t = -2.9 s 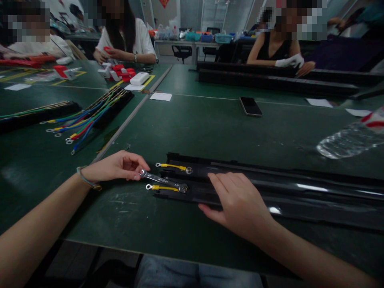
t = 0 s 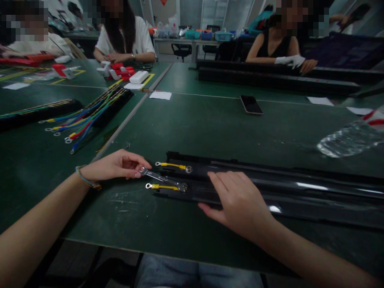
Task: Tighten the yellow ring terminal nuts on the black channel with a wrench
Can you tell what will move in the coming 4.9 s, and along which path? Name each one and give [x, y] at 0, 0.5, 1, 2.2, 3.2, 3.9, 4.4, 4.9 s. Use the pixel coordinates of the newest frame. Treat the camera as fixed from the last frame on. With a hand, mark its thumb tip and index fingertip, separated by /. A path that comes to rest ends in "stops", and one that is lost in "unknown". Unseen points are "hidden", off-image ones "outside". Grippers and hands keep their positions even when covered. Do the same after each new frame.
left hand: [139, 175]/[149, 169] [140, 173]/[149, 169] [138, 176]/[147, 172] [138, 176]/[148, 172] [139, 175]/[148, 171] [134, 181]/[141, 176] [129, 186]/[140, 179] [138, 172]/[148, 164]

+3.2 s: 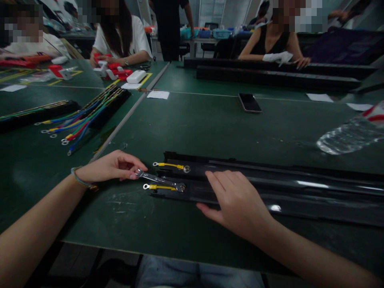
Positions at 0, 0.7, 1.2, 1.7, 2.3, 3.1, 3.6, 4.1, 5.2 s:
left hand: [136, 175]/[145, 172] [131, 182]/[138, 177] [126, 187]/[138, 179] [135, 172]/[145, 165] [127, 186]/[135, 179] [137, 168]/[147, 161] [136, 171]/[145, 163] [135, 175]/[143, 165] [133, 177]/[139, 171]

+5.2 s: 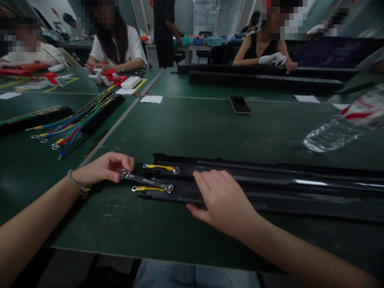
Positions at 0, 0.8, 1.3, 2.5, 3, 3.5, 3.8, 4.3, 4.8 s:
left hand: [121, 179]/[128, 173] [117, 185]/[125, 176] [123, 174]/[130, 170] [122, 177]/[127, 172] [114, 191]/[120, 180] [113, 195]/[119, 183] [126, 172]/[130, 169] [119, 180]/[125, 174] [113, 194]/[120, 183]

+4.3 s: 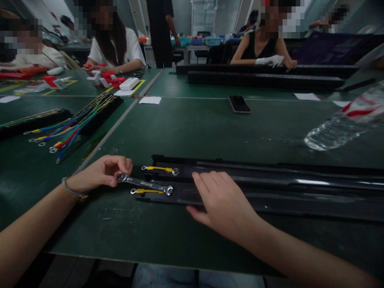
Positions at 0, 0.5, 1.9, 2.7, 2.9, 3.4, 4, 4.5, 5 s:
left hand: [117, 183]/[123, 176] [110, 197]/[117, 186] [122, 177]/[128, 172] stops

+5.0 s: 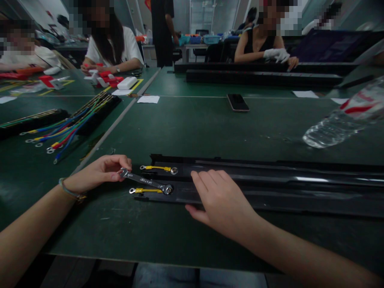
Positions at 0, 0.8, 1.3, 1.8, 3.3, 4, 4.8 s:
silver combination wrench: [146, 181] [147, 181] [147, 181] [143, 184] [142, 188] [147, 180] [142, 192]
left hand: [121, 176]/[126, 173] [121, 177]/[127, 173] [121, 176]/[126, 173] [116, 184]/[123, 178] [106, 190]/[113, 188] [123, 169]/[127, 173] [85, 199]/[107, 197]

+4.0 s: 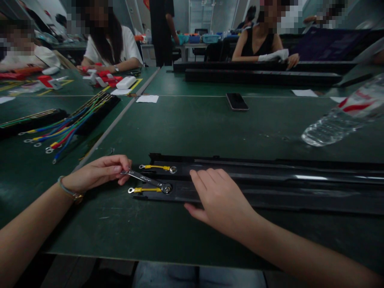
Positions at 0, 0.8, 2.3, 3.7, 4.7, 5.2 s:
silver combination wrench: [146, 179] [141, 191] [142, 186] stops
left hand: [122, 168]/[126, 172] [84, 198]/[106, 196] [91, 184]/[111, 186] [96, 183]/[115, 184] stops

